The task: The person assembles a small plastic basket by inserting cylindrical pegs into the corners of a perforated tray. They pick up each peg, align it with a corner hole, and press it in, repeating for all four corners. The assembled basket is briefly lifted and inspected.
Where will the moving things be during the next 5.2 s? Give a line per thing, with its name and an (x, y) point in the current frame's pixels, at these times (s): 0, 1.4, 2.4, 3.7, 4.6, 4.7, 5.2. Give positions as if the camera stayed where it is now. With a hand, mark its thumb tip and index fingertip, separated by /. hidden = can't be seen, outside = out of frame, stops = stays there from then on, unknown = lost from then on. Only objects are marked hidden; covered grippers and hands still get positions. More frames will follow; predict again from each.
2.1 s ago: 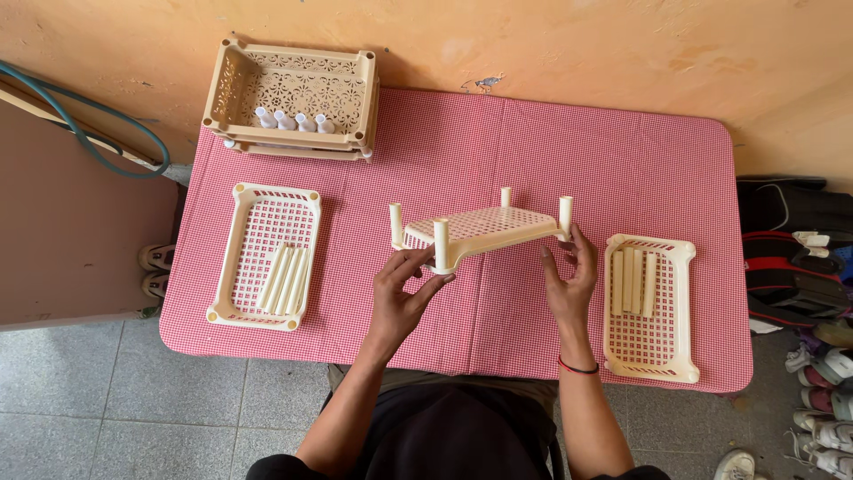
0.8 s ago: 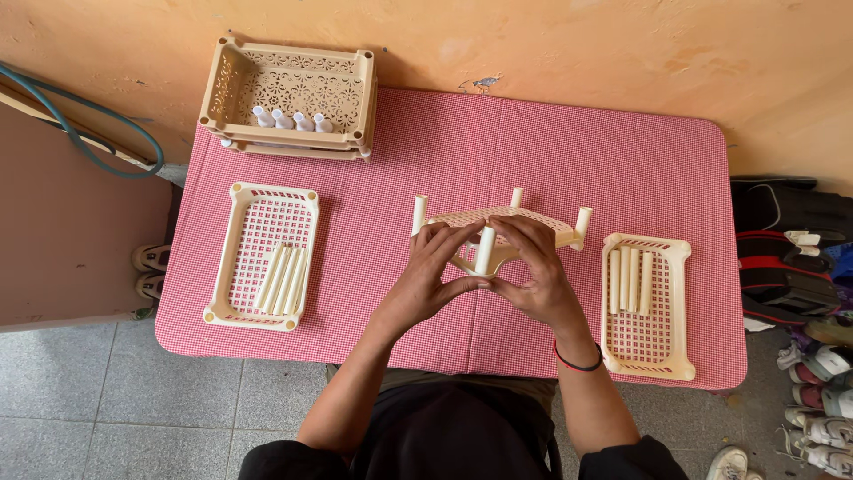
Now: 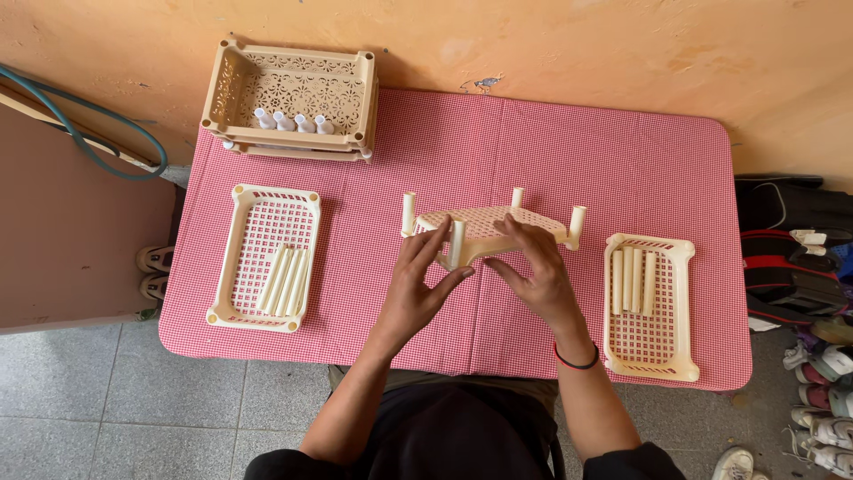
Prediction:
cream perforated plastic tray with four peg legs: (489, 231) (487, 227) (474, 229) (473, 245) (502, 242) stops
left hand: (472, 278)/(449, 218) (449, 255)/(438, 216) (500, 300)/(502, 244) (458, 309)/(455, 237) (505, 318)/(503, 242) (514, 319)/(508, 237) (505, 308)/(500, 240)
right hand: (482, 269)/(505, 217) (510, 265)/(553, 222) (485, 294)/(514, 235) (523, 279)/(563, 210) (493, 300)/(520, 237) (489, 302)/(513, 239) (484, 304)/(509, 238)

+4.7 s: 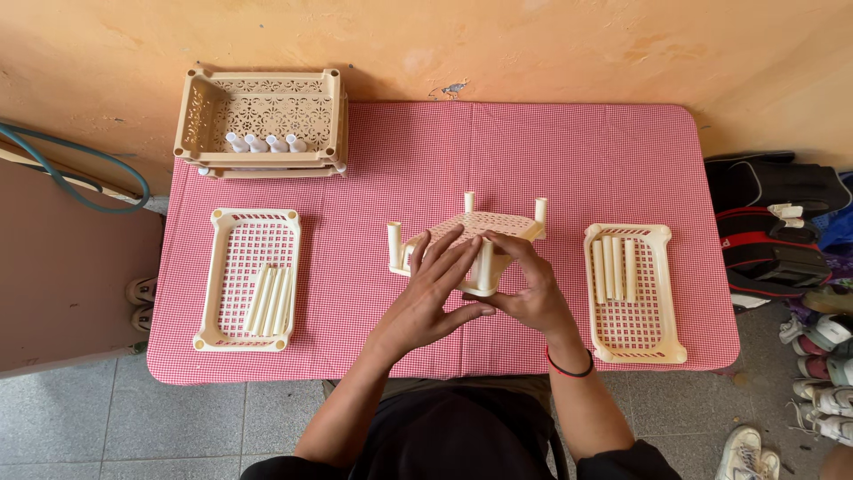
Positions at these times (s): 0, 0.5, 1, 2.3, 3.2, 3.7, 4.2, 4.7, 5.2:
cream perforated plastic tray with four peg legs: (471, 241) (474, 238) (458, 242) (460, 244) (447, 241) (448, 241) (439, 244) (460, 272) (461, 266)
left hand: (494, 318)/(480, 238) (484, 308)/(474, 242) (453, 305)/(440, 240) (386, 262)/(368, 217) (492, 303)/(480, 240) (483, 309)/(478, 246) (458, 302)/(447, 238) (397, 261)/(394, 219) (414, 252)/(403, 209)
right hand: (470, 304)/(486, 240) (465, 306)/(483, 239) (485, 268)/(515, 223) (510, 286)/(535, 230) (465, 295)/(481, 233) (469, 302)/(484, 240) (480, 282)/(523, 226) (503, 290)/(533, 225) (518, 252)/(520, 216)

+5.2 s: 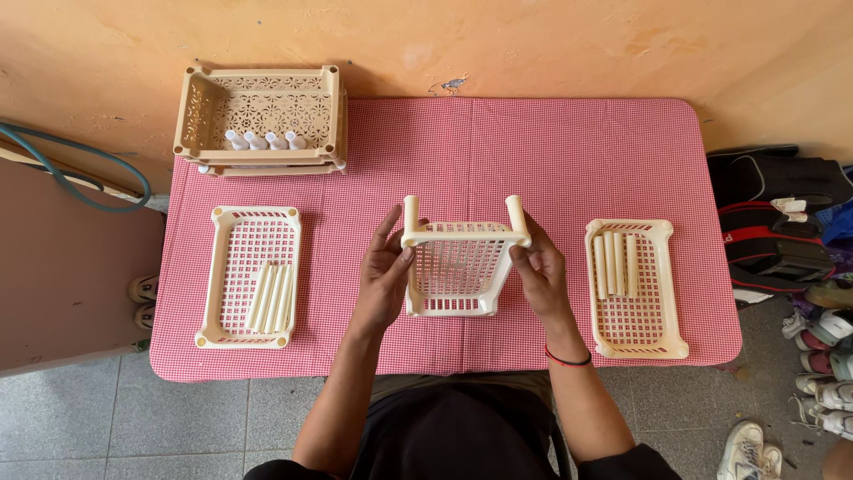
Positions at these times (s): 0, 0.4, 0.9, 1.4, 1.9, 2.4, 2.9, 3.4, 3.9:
cream perforated plastic tray with four peg legs: (457, 264) (457, 246) (453, 234) (451, 245) (452, 246) (444, 241) (439, 246) stops
left hand: (410, 250)/(398, 208) (416, 252)/(419, 230) (411, 262)/(406, 234) (415, 270)/(410, 246) (415, 271)/(412, 245) (413, 275)/(398, 247) (404, 250)/(362, 219) (378, 220)/(372, 197) (374, 261)/(363, 240)
right hand: (515, 249)/(516, 213) (500, 237)/(496, 216) (488, 259)/(497, 224) (487, 266)/(493, 238) (490, 269)/(492, 250) (504, 275)/(507, 261) (493, 278)/(504, 256) (467, 307)/(506, 273) (494, 260)/(527, 227)

